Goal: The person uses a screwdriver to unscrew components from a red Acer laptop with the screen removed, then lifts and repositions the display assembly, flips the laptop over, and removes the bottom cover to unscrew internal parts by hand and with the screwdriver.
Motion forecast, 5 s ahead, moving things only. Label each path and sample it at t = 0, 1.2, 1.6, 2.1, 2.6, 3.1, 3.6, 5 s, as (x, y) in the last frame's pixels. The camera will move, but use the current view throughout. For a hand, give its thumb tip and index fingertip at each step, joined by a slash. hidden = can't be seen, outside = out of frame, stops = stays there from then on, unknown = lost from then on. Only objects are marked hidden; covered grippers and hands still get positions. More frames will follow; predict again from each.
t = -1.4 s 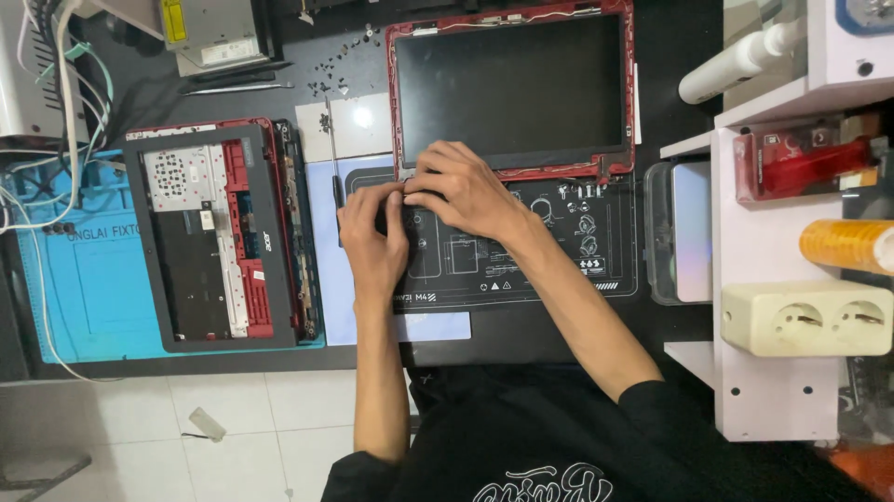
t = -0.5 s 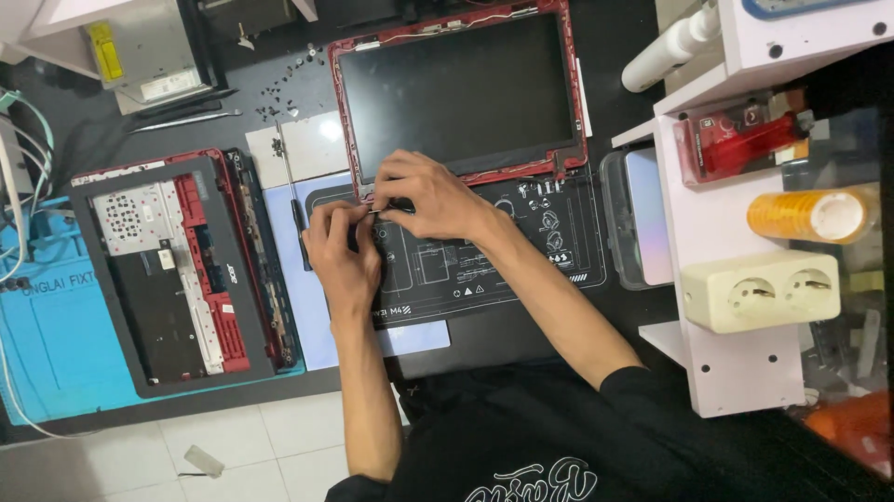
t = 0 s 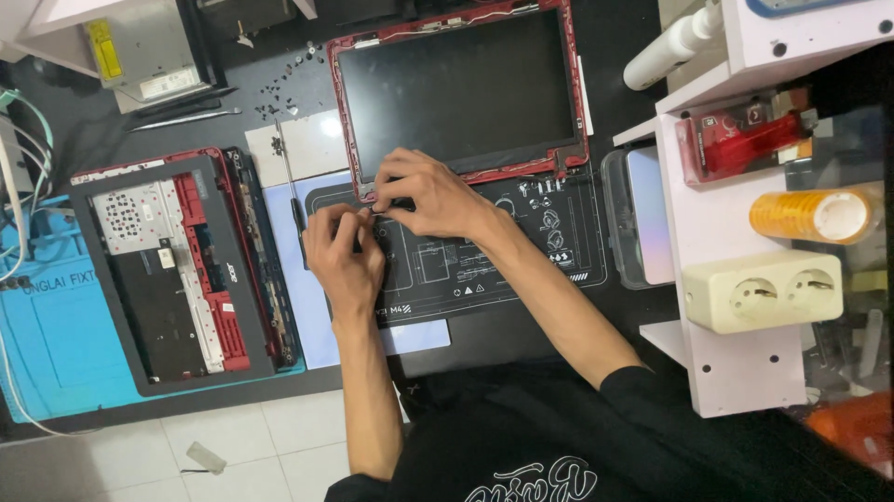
black Acer screen bezel: (173, 275) (173, 275) (173, 275) (173, 275) (173, 275) (173, 275) (173, 275) (156, 295)
left hand: (364, 220)/(363, 222) (372, 227)/(368, 218) (371, 224)/(367, 217) (373, 224)/(366, 217) (374, 224)/(367, 217) (373, 224)/(366, 218) (375, 226)/(366, 220) (258, 321)/(215, 318)
right hand: (386, 216)/(389, 210) (555, 184)/(564, 157) (584, 184)/(591, 176) (587, 183)/(591, 182) (586, 188)/(590, 186) (582, 190)/(588, 187) (582, 190)/(588, 188) (462, 211)/(453, 210)

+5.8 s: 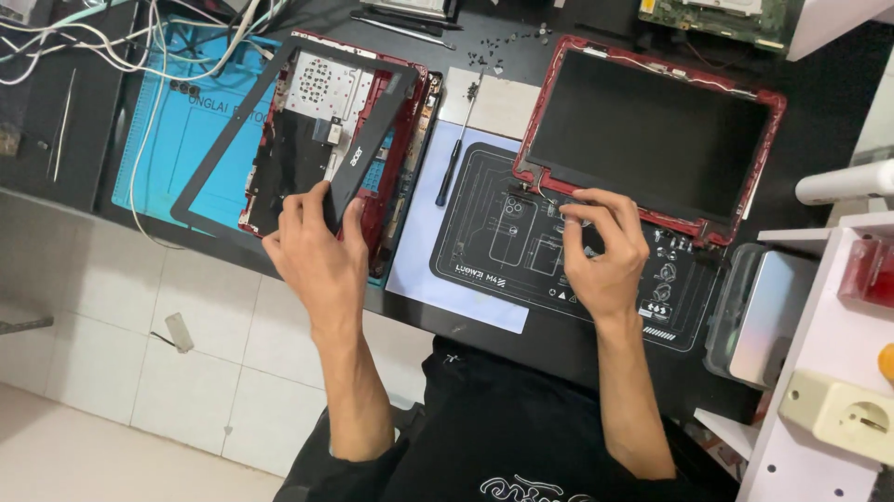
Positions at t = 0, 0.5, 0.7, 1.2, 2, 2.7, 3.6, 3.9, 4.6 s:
black Acer screen bezel: (298, 145) (291, 143) (301, 143) (269, 131) (608, 156) (692, 144) (676, 142) (672, 144) (667, 142)
left hand: (356, 203)/(325, 183) (331, 175)/(309, 164) (323, 173)/(309, 165) (332, 177)/(307, 153) (546, 258)/(568, 224) (606, 201)/(629, 170) (562, 129)/(563, 103) (560, 121)/(558, 101) (562, 123)/(556, 97)
right hand: (572, 219)/(567, 209) (573, 220)/(567, 211) (573, 223)/(567, 213) (562, 221)/(556, 211) (749, 192)/(750, 168) (753, 212)/(792, 176) (745, 207)/(780, 173) (745, 194)/(792, 168) (748, 181)/(794, 153)

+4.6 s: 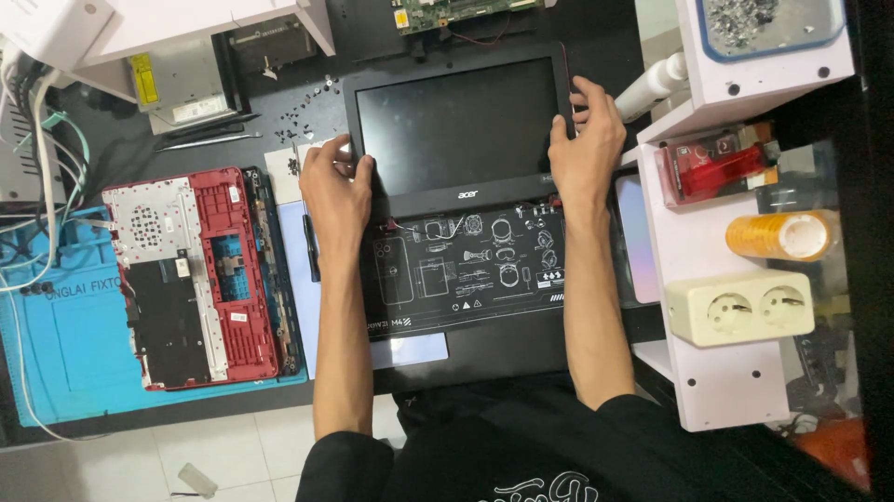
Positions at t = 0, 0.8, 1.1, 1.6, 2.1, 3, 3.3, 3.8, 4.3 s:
left hand: (365, 159)/(347, 139) (354, 147)/(337, 123) (358, 139)/(329, 106) (357, 141)/(331, 107) (362, 155)/(343, 131) (361, 155)/(342, 131) (365, 157)/(346, 139) (366, 147)/(343, 139) (312, 134)/(324, 148)
right hand: (559, 120)/(578, 79) (558, 114)/(577, 81) (559, 114)/(577, 81) (564, 111)/(576, 81) (561, 115)/(574, 83) (561, 117)/(573, 86) (563, 114)/(574, 87) (557, 98)/(569, 86) (574, 80)/(577, 69)

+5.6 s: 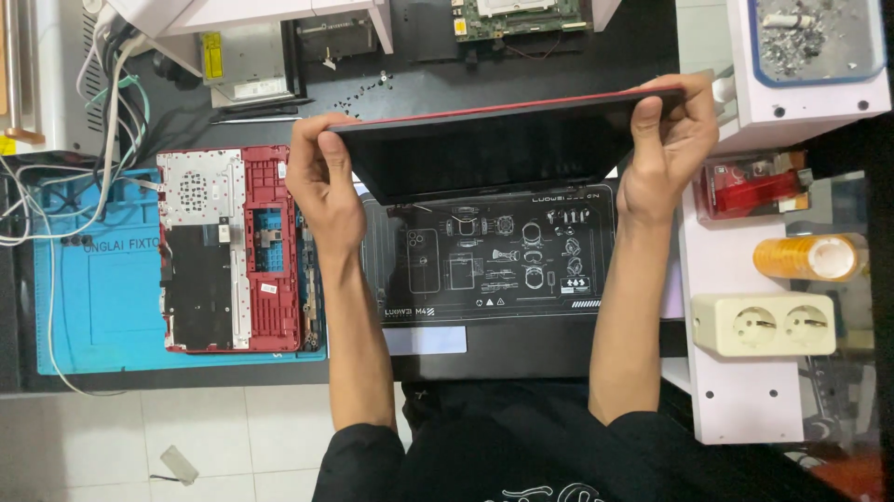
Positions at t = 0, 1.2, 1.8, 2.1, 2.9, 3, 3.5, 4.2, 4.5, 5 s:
black Acer screen bezel: (496, 149) (506, 153) (518, 153) (519, 150) (509, 148) (506, 150) (511, 151) (510, 154) (512, 152) (503, 151)
red laptop lid with LCD panel: (496, 146) (509, 149) (523, 149) (525, 146) (514, 146) (512, 148) (516, 147) (516, 150) (518, 148) (510, 147)
left hand: (331, 134)/(348, 128) (455, 130)/(448, 123) (504, 123)/(482, 127) (519, 119)/(494, 123) (598, 118)/(566, 117) (599, 119)/(569, 118) (491, 129)/(468, 135) (446, 132)/(431, 143) (536, 127)/(509, 131) (633, 118)/(601, 112)
right hand: (643, 98)/(651, 94) (637, 106)/(645, 103) (638, 105)/(646, 103) (639, 106)/(647, 103) (635, 108)/(640, 107) (639, 108)/(643, 107) (642, 110)/(643, 107) (666, 111)/(642, 106) stops

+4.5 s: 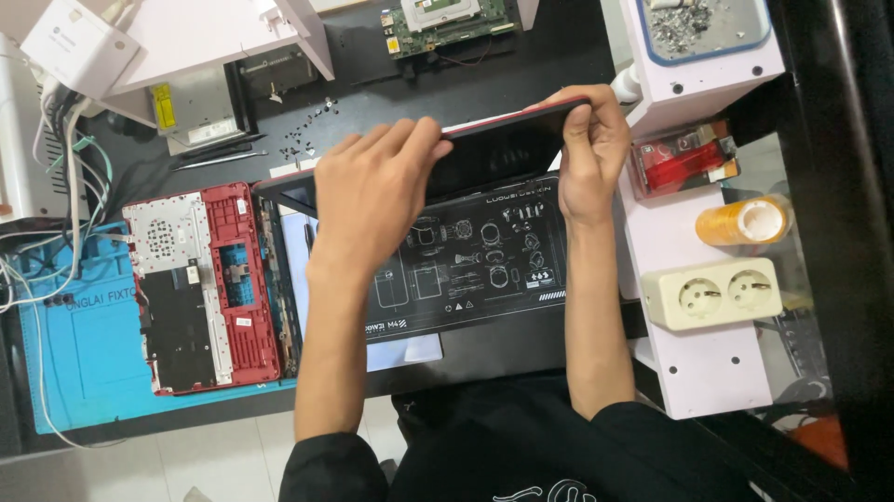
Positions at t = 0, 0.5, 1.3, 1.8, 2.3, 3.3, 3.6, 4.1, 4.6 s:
black Acer screen bezel: (433, 167) (427, 166) (375, 163) (375, 202) (398, 190) (421, 201) (410, 210) (360, 222) (374, 221)
red laptop lid with LCD panel: (433, 165) (427, 164) (375, 160) (375, 199) (398, 187) (420, 195) (409, 205) (359, 218) (379, 214)
left hand: (446, 142)/(420, 150) (540, 119)/(509, 116) (263, 135)/(253, 105) (177, 209)/(217, 187) (271, 168)/(279, 179) (403, 193)/(386, 184) (410, 206)/(376, 200) (259, 222)/(261, 206) (259, 243)/(264, 229)
right hand: (578, 105)/(558, 105) (578, 105)/(558, 102) (452, 106)/(458, 87) (515, 115)/(520, 88) (517, 124)/(526, 112) (489, 168)/(496, 162) (442, 192)/(451, 176) (376, 196)/(360, 183) (316, 238)/(311, 222)

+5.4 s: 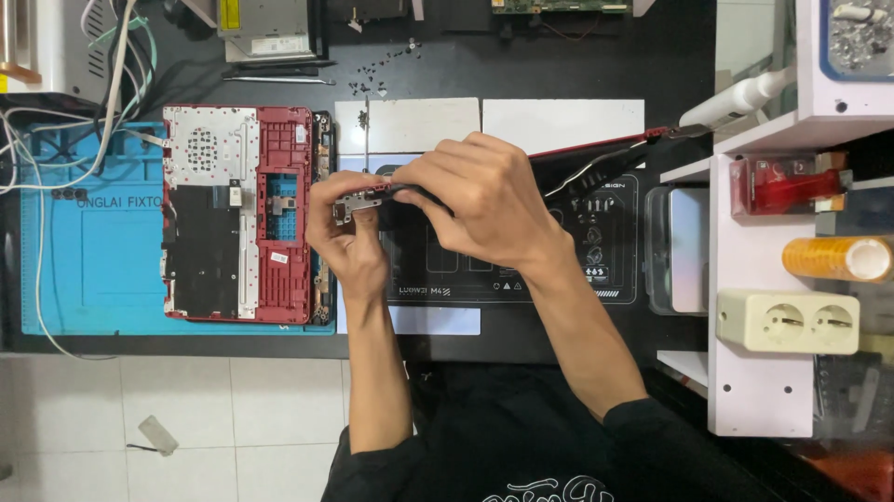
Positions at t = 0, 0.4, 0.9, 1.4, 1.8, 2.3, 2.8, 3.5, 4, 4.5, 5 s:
black Acer screen bezel: (489, 181) (490, 185) (501, 182) (516, 190) (522, 186) (510, 189) (511, 187) (509, 188) (514, 177) (517, 173) (505, 177)
red laptop lid with LCD panel: (493, 174) (493, 178) (504, 175) (520, 183) (523, 182) (511, 185) (512, 185) (510, 183) (515, 173) (518, 169) (506, 173)
left hand: (367, 194)/(367, 182) (384, 199)/(361, 191) (430, 199)/(422, 187) (429, 195)/(423, 186) (434, 197)/(430, 190) (499, 196)/(512, 167) (534, 186)/(528, 183) (623, 173)/(607, 163) (633, 163)/(617, 165) (640, 154)/(620, 154) (635, 148)/(615, 147)
right hand: (402, 194)/(404, 180) (434, 190)/(438, 176) (444, 193)/(444, 180) (492, 212)/(456, 173) (675, 187)/(702, 126) (607, 180)/(626, 161) (609, 180)/(627, 164) (608, 180)/(625, 165) (633, 164)/(630, 156) (650, 151)/(639, 150) (648, 149)/(632, 141)

